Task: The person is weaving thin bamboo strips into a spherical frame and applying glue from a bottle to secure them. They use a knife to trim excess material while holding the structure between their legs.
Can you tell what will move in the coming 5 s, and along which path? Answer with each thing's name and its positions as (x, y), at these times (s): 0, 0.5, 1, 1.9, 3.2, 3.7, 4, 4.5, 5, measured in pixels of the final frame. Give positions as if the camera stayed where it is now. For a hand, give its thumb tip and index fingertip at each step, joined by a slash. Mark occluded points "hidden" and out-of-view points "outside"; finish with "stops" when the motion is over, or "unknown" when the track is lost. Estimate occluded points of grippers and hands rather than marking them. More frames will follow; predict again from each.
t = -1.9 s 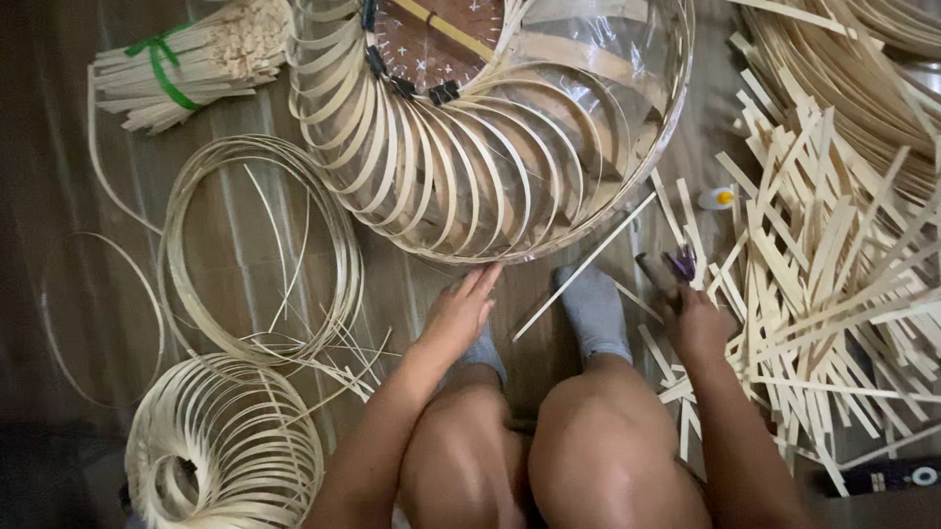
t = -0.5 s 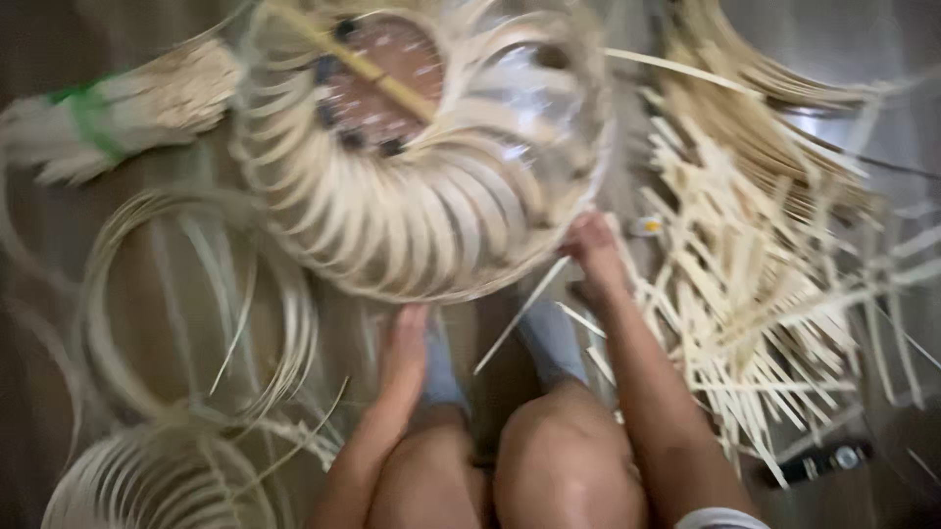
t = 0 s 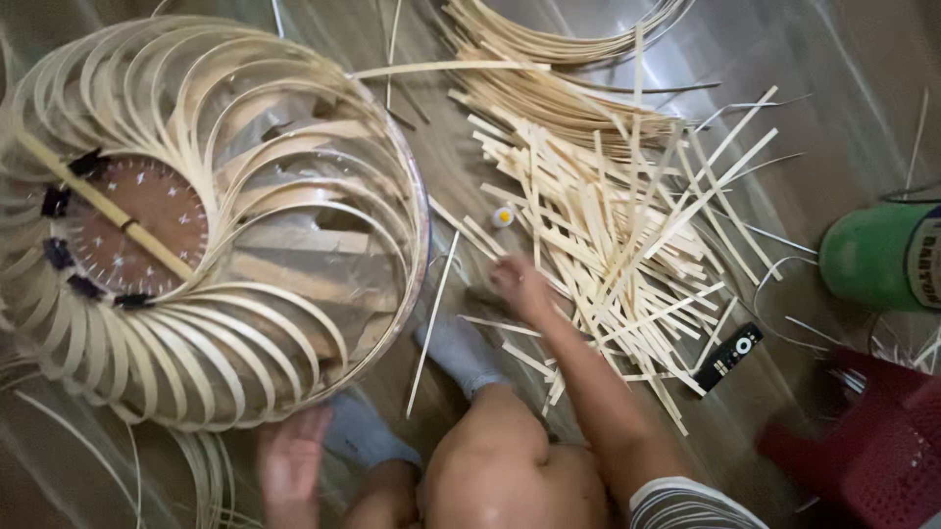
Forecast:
large spiral bamboo frame on a mold: (198, 228) (176, 250) (206, 218) (168, 244) stops
thin flat bamboo strip: hidden hidden hidden (338, 373) (237, 353) (239, 344) (240, 339) (243, 329) (232, 329)
thin flat bamboo strip: hidden hidden hidden (347, 363) (326, 290) (314, 301) (319, 300) (299, 295) (316, 300)
left hand: (284, 417)/(281, 387) (255, 433)/(241, 418) (235, 423)/(220, 411) (311, 412)/(291, 385) (254, 355)/(179, 327) (241, 358)/(175, 330) (236, 358)/(171, 332) (249, 352)/(169, 324) (252, 353)/(166, 330)
right hand: (495, 273)/(497, 261) (546, 242)/(554, 241) (490, 240)/(492, 231) (382, 355)/(362, 341) (309, 299)/(247, 294) (309, 303)/(244, 301) (313, 302)/(247, 300) (269, 293)/(224, 278) (243, 295)/(216, 288)

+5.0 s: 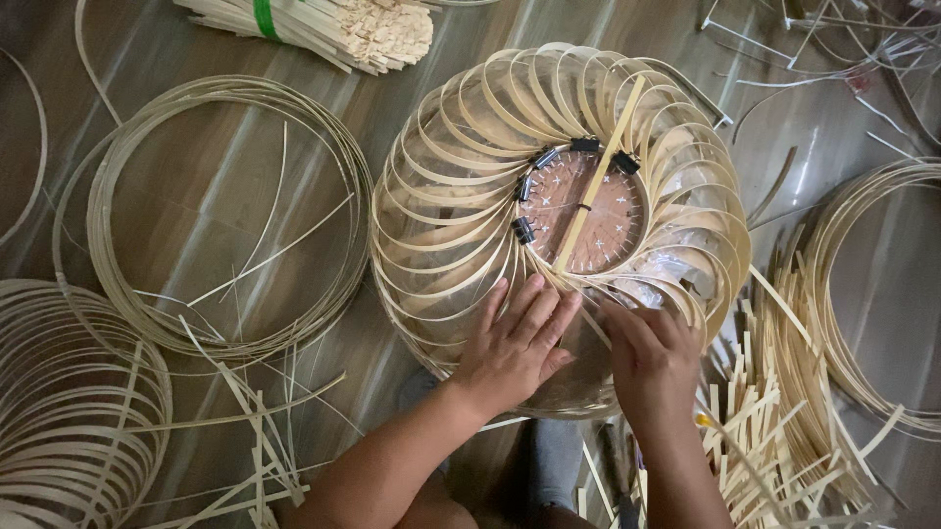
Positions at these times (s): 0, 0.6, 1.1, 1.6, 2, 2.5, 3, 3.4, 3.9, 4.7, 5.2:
thin flat bamboo strip: (600, 335) (592, 324) (631, 366) (639, 391) (637, 385) (632, 383) (611, 368) (614, 376) (612, 375) (601, 363) (595, 361)
thin flat bamboo strip: (679, 385) (668, 383) (688, 361) (679, 379) (692, 385) (684, 386) (637, 347) hidden hidden (621, 338) hidden
thin flat bamboo strip: hidden hidden hidden hidden hidden (779, 402) (724, 397) (651, 320) (643, 300) (700, 379) (686, 393)
left hand: (571, 351)/(575, 296) (569, 353)/(575, 295) (563, 348)/(570, 291) (569, 354)/(558, 293) (576, 350)/(564, 286) (577, 353)/(571, 291) (574, 357)/(569, 293) (569, 357)/(546, 322) (567, 355)/(560, 298) (564, 350)/(562, 291) (566, 350)/(561, 290)
right hand: (614, 321)/(611, 302) (608, 319)/(597, 297) (655, 354)/(671, 320) (687, 457)/(699, 450) (678, 473)/(684, 476) (771, 384)/(765, 371) (651, 335)/(636, 312) (567, 296)/(570, 258) (543, 258)/(551, 247) (630, 320)/(626, 304) (617, 343)/(624, 316)

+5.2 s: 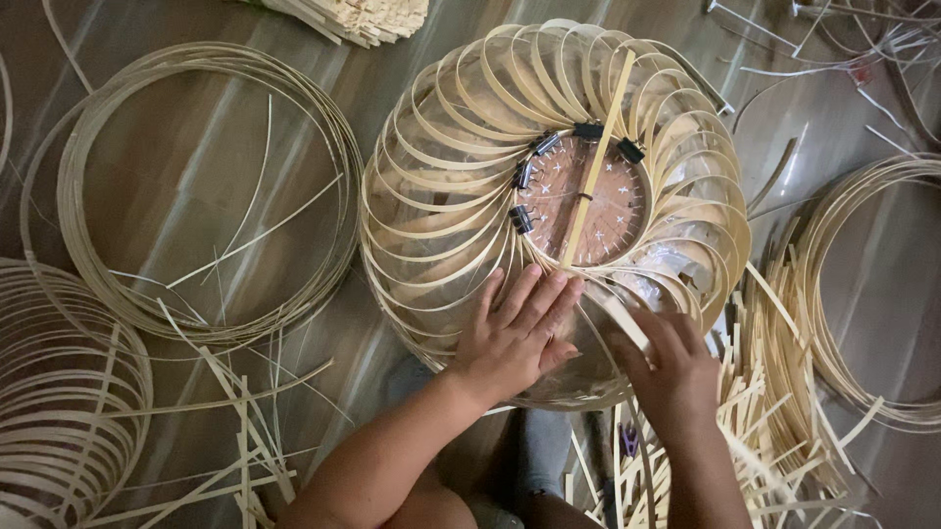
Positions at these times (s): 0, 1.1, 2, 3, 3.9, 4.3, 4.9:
thin flat bamboo strip: (694, 389) (696, 402) (687, 404) (720, 386) (711, 374) (701, 368) (681, 368)
right hand: (625, 337)/(634, 311) (634, 348)/(625, 313) (628, 345)/(629, 316) (667, 331)/(686, 308) (641, 314)/(629, 295) (625, 308)/(618, 289) (621, 309)/(617, 298)

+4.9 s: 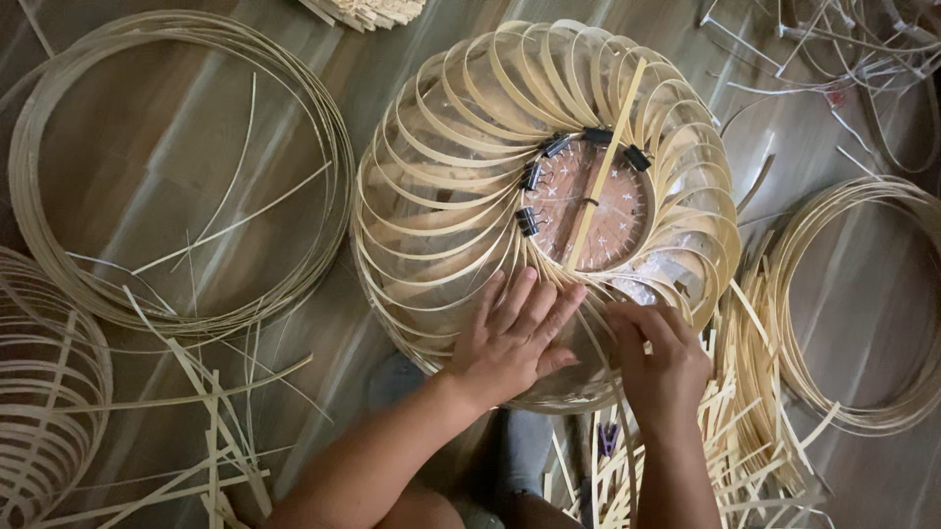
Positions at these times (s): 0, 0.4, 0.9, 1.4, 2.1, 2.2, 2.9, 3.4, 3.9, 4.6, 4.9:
small glue bottle with yellow cap: hidden hidden hidden hidden hidden hidden (660, 407) (928, 485) (645, 353) (622, 337) (629, 339)
thin flat bamboo strip: (606, 367) (607, 365) (607, 361) (607, 360) (606, 350) (610, 358) (636, 410) (630, 402) hidden hidden hidden
thin flat bamboo strip: hidden hidden hidden hidden hidden hidden (661, 390) (673, 406) hidden hidden hidden
thin flat bamboo strip: (679, 375) (679, 372) (678, 371) (678, 370) (691, 386) (698, 389) (679, 384) (699, 404) hidden hidden hidden
right hand: (621, 315)/(618, 304) (621, 317)/(614, 304) (623, 318)/(615, 308) (621, 316)/(616, 305) (614, 305)/(631, 300) (629, 321)/(652, 307) (623, 408)/(662, 400) (833, 462)/(853, 456) (608, 356)/(644, 314) (584, 325)/(628, 299) (594, 331)/(638, 303)

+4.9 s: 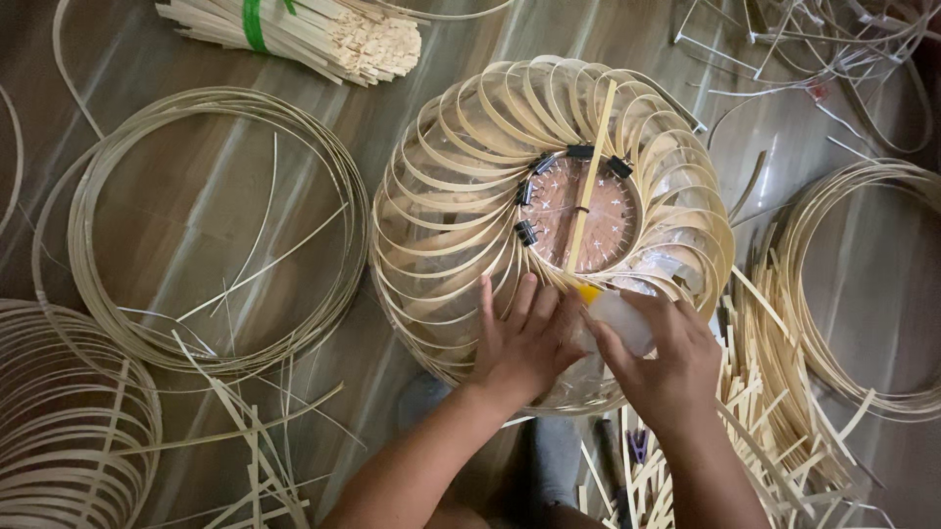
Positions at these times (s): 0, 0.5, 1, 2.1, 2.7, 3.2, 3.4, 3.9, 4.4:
small glue bottle with yellow cap: (615, 316) (615, 315) (624, 317) (666, 411) (668, 419) stops
black binder clip: (619, 168) (619, 168) (619, 168) (619, 168) (619, 168) (613, 173) (630, 156) (547, 270) (543, 265)
thin flat bamboo strip: hidden hidden hidden (650, 386) (645, 405) (617, 378) (610, 376) (604, 372) (598, 368)
thin flat bamboo strip: hidden hidden hidden (671, 374) (683, 399) (664, 403) (657, 404) (639, 407) (640, 402)
thin flat bamboo strip: hidden hidden hidden (684, 371) (701, 395) hidden hidden hidden hidden
right hand: (593, 322)/(628, 292) (596, 324)/(629, 294) (600, 326)/(633, 295) (638, 410)/(652, 397) (758, 281)/(777, 260) (605, 180)/(621, 167) (637, 157)/(643, 153) (558, 271)/(559, 257) (551, 269)/(553, 255)

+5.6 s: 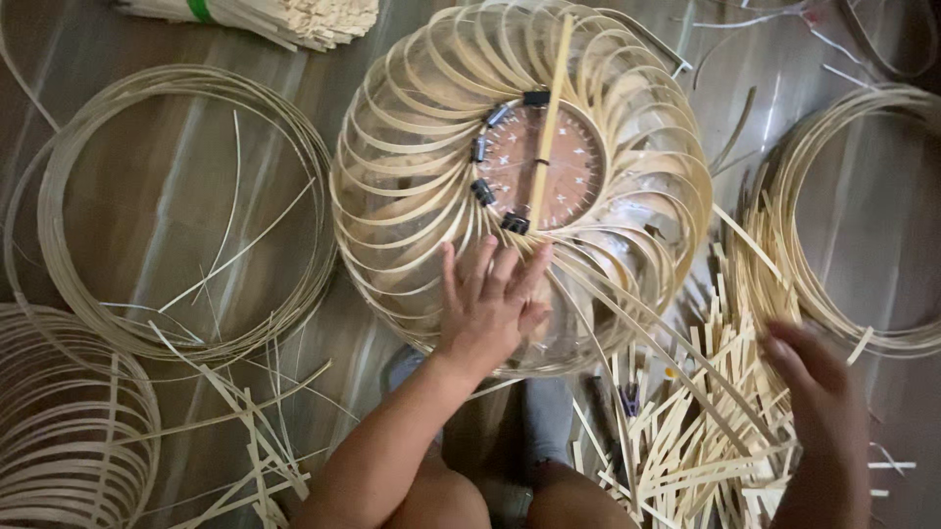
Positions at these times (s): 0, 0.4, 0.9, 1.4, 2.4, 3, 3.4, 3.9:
large spiral bamboo frame on a mold: (522, 187) (522, 187) (519, 192) (548, 189) (548, 189) (541, 175) (538, 176) (544, 182)
wooden-handled knife: (604, 429) (604, 429) (574, 403) (547, 407) (398, 422) (388, 426) (390, 431) (399, 426)
thin flat bamboo strip: (598, 345) (622, 374) (668, 303) stops
thin flat bamboo strip: (650, 341) (653, 357) (691, 293) stops
thin flat bamboo strip: (673, 335) (672, 348) (700, 280) stops
left hand: (553, 305)/(545, 250) (539, 306)/(530, 250) (553, 301)/(533, 237) (494, 412)/(495, 367) (416, 440)/(406, 419) (408, 448)/(396, 428) (407, 450)/(396, 433) (420, 448)/(413, 432)
right hand: (777, 351)/(776, 330) (554, 399)/(556, 369) (587, 381)/(586, 370) (552, 429)/(564, 405) (595, 449)/(560, 407) (501, 364)/(482, 344) (495, 365)/(475, 345) (488, 363)/(472, 341)

